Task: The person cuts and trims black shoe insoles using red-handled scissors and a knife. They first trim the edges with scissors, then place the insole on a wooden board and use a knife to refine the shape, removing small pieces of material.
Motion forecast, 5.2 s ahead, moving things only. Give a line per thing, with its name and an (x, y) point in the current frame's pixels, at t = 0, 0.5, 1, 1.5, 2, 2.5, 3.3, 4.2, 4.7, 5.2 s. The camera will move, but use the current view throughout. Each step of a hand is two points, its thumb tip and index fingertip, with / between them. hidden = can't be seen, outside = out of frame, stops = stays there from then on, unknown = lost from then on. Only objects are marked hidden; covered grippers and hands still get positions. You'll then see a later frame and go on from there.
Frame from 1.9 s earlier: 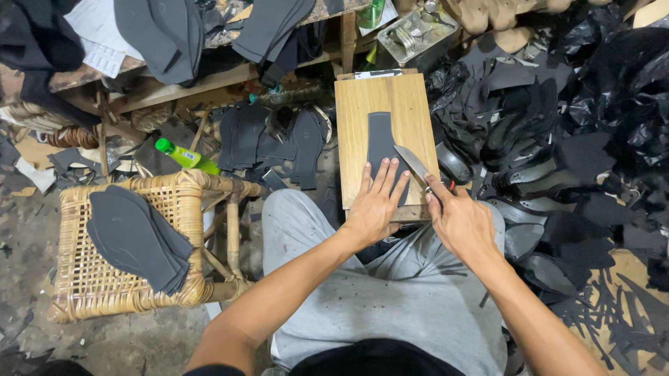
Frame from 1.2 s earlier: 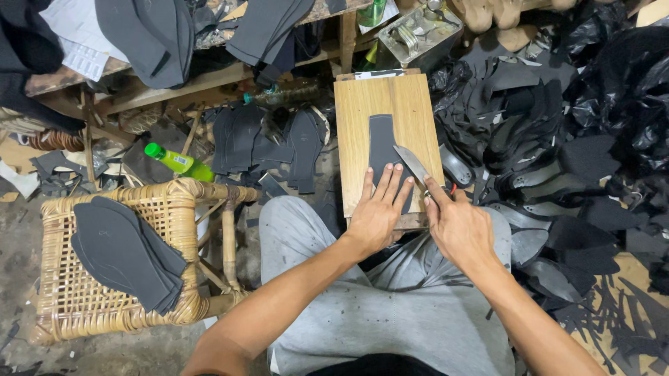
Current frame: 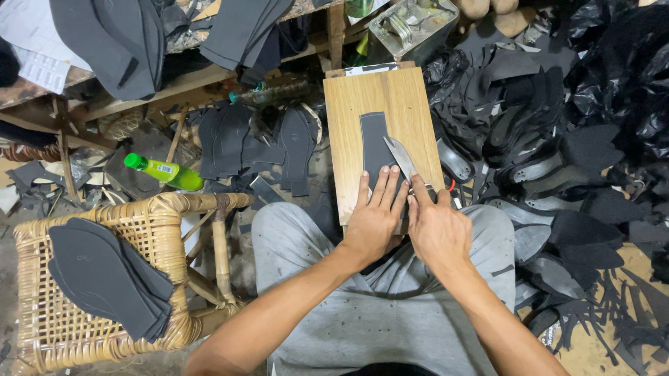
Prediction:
steel knife with dark handle: (408, 168) (405, 165) (404, 162) (402, 158) (401, 151) (397, 146) (393, 140) (424, 157) (520, 190) (532, 213)
black shoe insole: (378, 158) (378, 158) (377, 157) (377, 158) (377, 158) (376, 158) (375, 157) (384, 164) (412, 185) (411, 206)
left hand: (396, 238)/(405, 183) (397, 238)/(402, 188) (397, 237)/(402, 188) (400, 239)/(402, 186) (402, 238)/(400, 181) (402, 235)/(398, 181) (402, 232)/(401, 180) (384, 148)/(374, 139) (389, 158)/(395, 131) (387, 162)/(392, 138)
right hand: (410, 201)/(415, 174) (406, 197)/(411, 172) (403, 192)/(409, 167) (402, 190)/(407, 163) (400, 182)/(406, 156) (396, 178)/(404, 153) (391, 169)/(400, 145) (396, 182)/(425, 156) (449, 232)/(500, 187) (457, 261)/(509, 211)

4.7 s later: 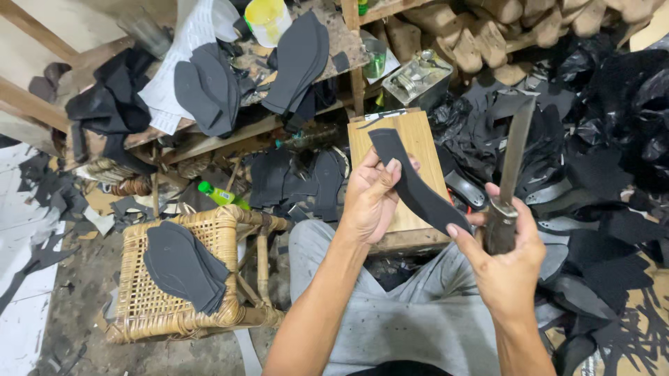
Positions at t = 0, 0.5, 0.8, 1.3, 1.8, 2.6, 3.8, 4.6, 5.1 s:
steel knife with dark handle: (506, 188) (512, 202) (486, 176) (420, 201) (416, 196) (413, 191) (405, 181) (402, 177) (396, 172)
black shoe insole: (415, 188) (412, 199) (408, 187) (402, 192) (401, 192) (402, 192) (397, 188) (394, 187) (390, 180)
left hand: (393, 165)/(399, 147) (389, 163)/(393, 148) (399, 152)/(385, 136) (403, 197)/(387, 176) (399, 194)/(382, 172) (401, 196)/(382, 174) (404, 201)/(382, 173) (399, 196)/(382, 172) (395, 189)/(380, 168)
right hand: (450, 228)/(490, 188) (455, 247)/(494, 203) (439, 217)/(463, 188) (426, 221)/(429, 202) (416, 215)/(421, 198) (411, 212)/(417, 195) (402, 201)/(410, 186) (398, 195)/(407, 179) (393, 191)/(402, 176)

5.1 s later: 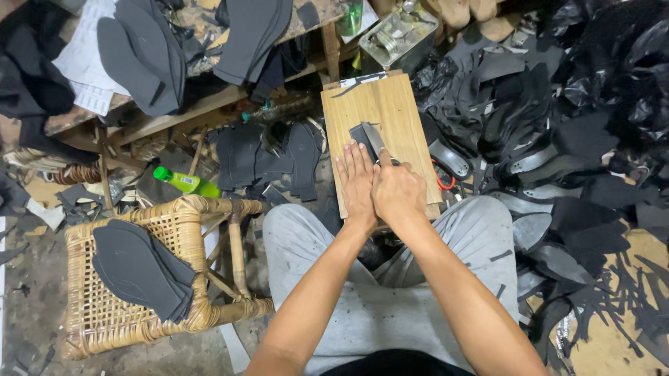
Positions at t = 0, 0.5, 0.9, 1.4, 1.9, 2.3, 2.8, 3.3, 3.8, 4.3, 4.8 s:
steel knife with dark handle: (378, 147) (376, 132) (415, 162) (399, 182) (397, 181) (396, 161) (396, 178) (394, 173) (391, 169) stops
black shoe insole: (371, 155) (368, 150) (384, 161) (388, 157) (390, 158) (384, 162) (390, 159) stops
left hand: (377, 164)/(360, 142) (376, 170)/(361, 143) (400, 199)/(380, 166) (400, 221)/(392, 182) (398, 219)/(390, 186) (403, 223)/(394, 183) (399, 214)/(393, 184) (394, 211)/(390, 182) (394, 214)/(391, 186) stops
right hand: (376, 168)/(385, 151) (379, 143)/(383, 134) (423, 178)/(425, 161) (404, 205)/(402, 184) (399, 206)/(401, 184) (397, 184)/(399, 163) (398, 205)/(400, 182) (397, 201)/(398, 179) (393, 196)/(396, 174) (390, 194)/(393, 170) (392, 192)/(392, 168)

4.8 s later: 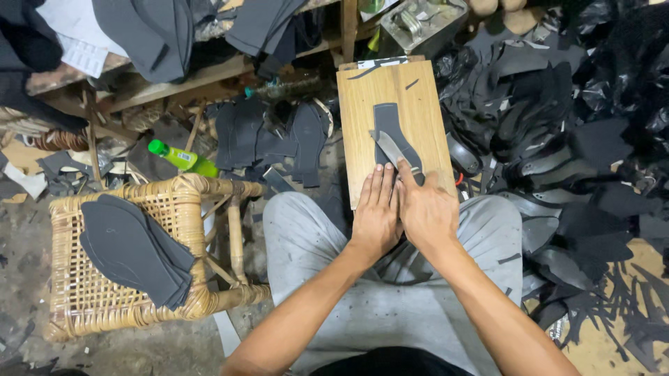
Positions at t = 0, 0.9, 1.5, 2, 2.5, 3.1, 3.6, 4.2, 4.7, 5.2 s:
steel knife with dark handle: (397, 157) (395, 151) (400, 149) (404, 122) (406, 156) (402, 147) (398, 144) (397, 142) (398, 141) (396, 136)
black shoe insole: (398, 148) (398, 148) (390, 152) (392, 153) (392, 157) (389, 155) (388, 153) stops
left hand: (399, 212)/(396, 179) (398, 214)/(393, 174) (403, 218)/(396, 175) (408, 226)/(402, 181) (410, 219)/(402, 179) stops
right hand: (399, 185)/(402, 160) (393, 177)/(397, 154) (400, 175)/(403, 151) (407, 147)/(408, 126) (409, 185)/(410, 161) (402, 176)/(404, 151) (398, 174)/(400, 146) (399, 169)/(400, 143) (397, 167)/(400, 142) (392, 162)/(396, 138)

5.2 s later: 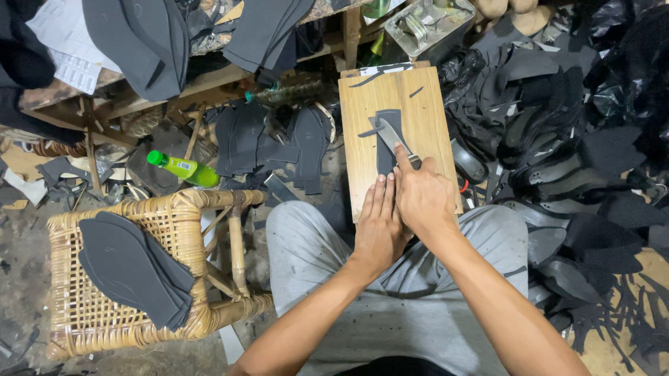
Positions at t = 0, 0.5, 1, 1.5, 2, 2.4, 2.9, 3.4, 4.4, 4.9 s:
steel knife with dark handle: (399, 145) (406, 148) (402, 142) (401, 140) (390, 119) (435, 149) (434, 158) (434, 168) (458, 180) (455, 181)
black shoe insole: (388, 159) (392, 161) (389, 159) (388, 159) (384, 157) (398, 165) (417, 169) (429, 200) (416, 211) (371, 182)
left hand: (410, 227)/(398, 183) (406, 231)/(400, 185) (405, 233)/(398, 187) (404, 228)/(397, 187) (405, 231)/(398, 184) (411, 191)/(378, 157) (423, 195)/(410, 171) (451, 222)/(428, 189) (397, 173)/(394, 166) (383, 161)/(373, 134)
right hand: (396, 171)/(399, 146) (407, 174)/(409, 148) (402, 168)/(404, 143) (399, 166)/(402, 139) (390, 141)/(392, 120) (419, 172)/(442, 138) (423, 173)/(420, 160) (434, 192)/(414, 163) (426, 212)/(447, 174) (441, 209)/(454, 178)

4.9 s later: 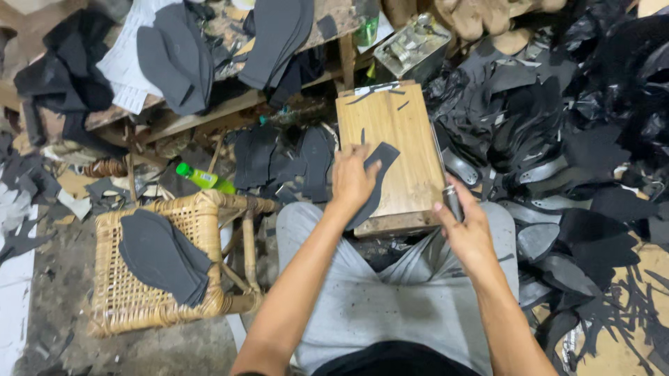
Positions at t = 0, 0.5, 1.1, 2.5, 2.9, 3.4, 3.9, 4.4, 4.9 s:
steel knife with dark handle: (446, 180) (425, 183) (417, 175) (421, 156) (421, 170) (409, 137) (421, 169) (419, 169) (409, 132)
black shoe insole: (371, 186) (399, 191) (398, 191) (398, 190) (400, 192) stops
left hand: (381, 166)/(371, 143) (407, 181)/(388, 156) (407, 182)/(392, 158) (408, 186)/(396, 160) (410, 187)/(396, 161) (407, 193)/(397, 163) (413, 189)/(400, 163) stops
right hand: (435, 205)/(446, 178) (424, 205)/(429, 180) (417, 194)/(418, 174) (422, 173)/(422, 156) (424, 189)/(423, 171) (405, 157)/(408, 139) (426, 187)/(425, 169) (424, 188)/(424, 170) (414, 148)/(414, 133)

